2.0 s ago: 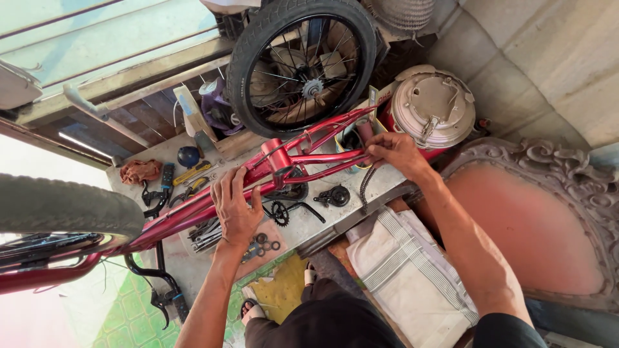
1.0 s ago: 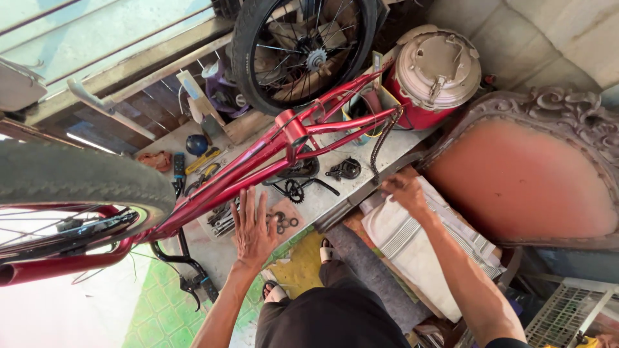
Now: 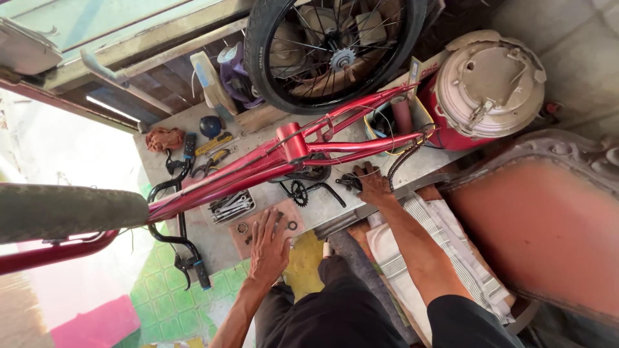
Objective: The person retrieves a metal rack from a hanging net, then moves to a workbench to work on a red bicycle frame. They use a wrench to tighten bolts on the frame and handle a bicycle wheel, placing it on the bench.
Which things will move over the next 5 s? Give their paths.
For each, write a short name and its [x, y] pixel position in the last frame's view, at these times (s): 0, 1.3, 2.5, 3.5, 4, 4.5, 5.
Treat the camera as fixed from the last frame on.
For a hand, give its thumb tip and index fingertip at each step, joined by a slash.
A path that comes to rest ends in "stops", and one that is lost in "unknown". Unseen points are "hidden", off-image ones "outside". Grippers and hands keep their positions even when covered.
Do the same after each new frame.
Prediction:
small black bicycle wheel: [335, 46] [335, 46] [335, 46] [335, 46] [335, 46] [339, 30] [347, 48]
black round band brake: [351, 183] [349, 182] [375, 205] [401, 186] [431, 149] [472, 160] [467, 168]
left hand: [288, 239]/[285, 218] [293, 243]/[290, 222] [327, 219]/[325, 196] [323, 124]/[319, 102] [332, 40]/[315, 23] outside [331, 34]/[316, 1]
right hand: [360, 196]/[354, 166] [347, 195]/[360, 157] [359, 218]/[394, 175] [377, 194]/[476, 145] [400, 173]/[502, 114] [424, 186]/[527, 131] [425, 192]/[523, 139]

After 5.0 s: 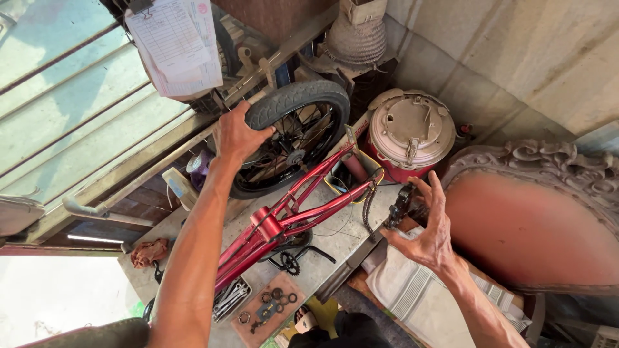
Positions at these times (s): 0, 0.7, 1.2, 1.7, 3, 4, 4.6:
small black bicycle wheel: [287, 138] [290, 120] [326, 141] hidden outside outside outside
black round band brake: [400, 207] [410, 219] [439, 231] [499, 285] outside [265, 346] [265, 308]
left hand: [273, 131]/[254, 111] [274, 106]/[249, 89] [316, 99]/[273, 57] unknown
right hand: [386, 232]/[435, 170] [393, 243]/[445, 184] [418, 256]/[485, 198] [475, 304]/[554, 277] outside outside/[267, 303] [268, 322]/[264, 265]

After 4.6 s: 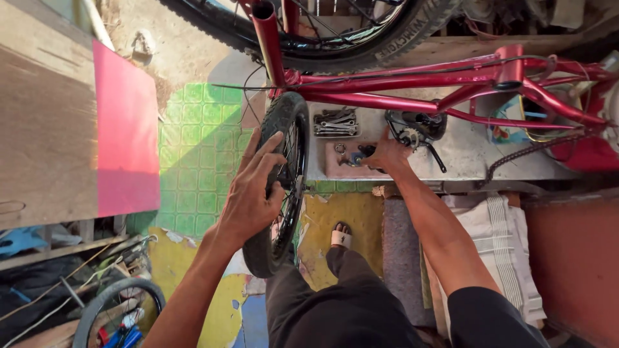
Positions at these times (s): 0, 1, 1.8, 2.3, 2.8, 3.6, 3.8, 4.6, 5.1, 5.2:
small black bicycle wheel: [278, 184] [277, 182] [285, 185] [281, 192] [283, 192] [290, 183] stops
left hand: [274, 186]/[283, 166] [277, 176]/[285, 158] [290, 172]/[290, 148] [259, 184]/[258, 180] [260, 189]/[265, 189] [261, 174]/[267, 178] [258, 170]/[264, 174] stops
right hand: [358, 166]/[390, 122] [316, 177]/[316, 192] [315, 185]/[314, 186] [310, 191]/[308, 192] [313, 190]/[311, 194] [317, 186]/[314, 187] [320, 185]/[317, 192] [315, 196]/[316, 190] stops

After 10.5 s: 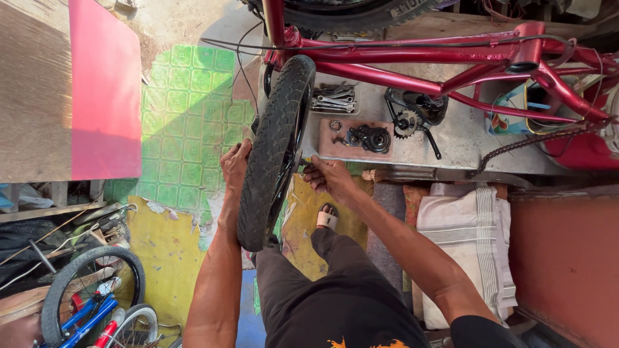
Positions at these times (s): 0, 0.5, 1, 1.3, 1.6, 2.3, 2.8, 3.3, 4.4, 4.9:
right hand: [314, 157]/[307, 172] [310, 168]/[308, 162] [314, 159]/[308, 171] [312, 166]/[310, 164] [309, 167]/[310, 158] [312, 168]/[310, 160] [312, 165]/[311, 160] [315, 158]/[311, 164] [327, 139]/[331, 131] [329, 137]/[333, 119]

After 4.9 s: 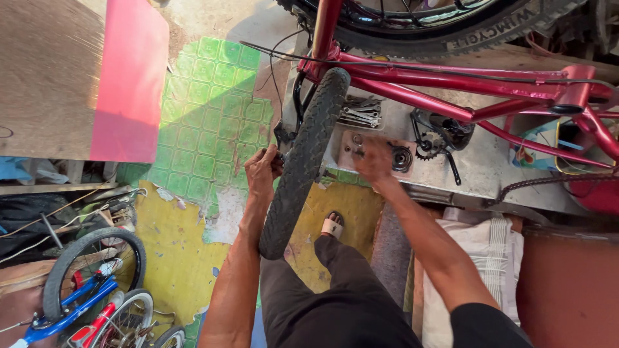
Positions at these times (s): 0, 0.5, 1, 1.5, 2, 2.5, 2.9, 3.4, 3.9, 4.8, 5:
black round band brake: [400, 159] [384, 153] [390, 155] [388, 154] [389, 152] [388, 153] [390, 153] [391, 152] [396, 151] [366, 179] [359, 183]
right hand: [352, 150]/[359, 133] [383, 167]/[392, 139] [387, 172]/[403, 138] [388, 172]/[398, 141] [389, 157]/[406, 138] [384, 165]/[396, 142] [380, 165]/[385, 163] [381, 166]/[376, 156] [383, 164]/[380, 159] [373, 170]/[377, 161] [367, 173]/[369, 164]

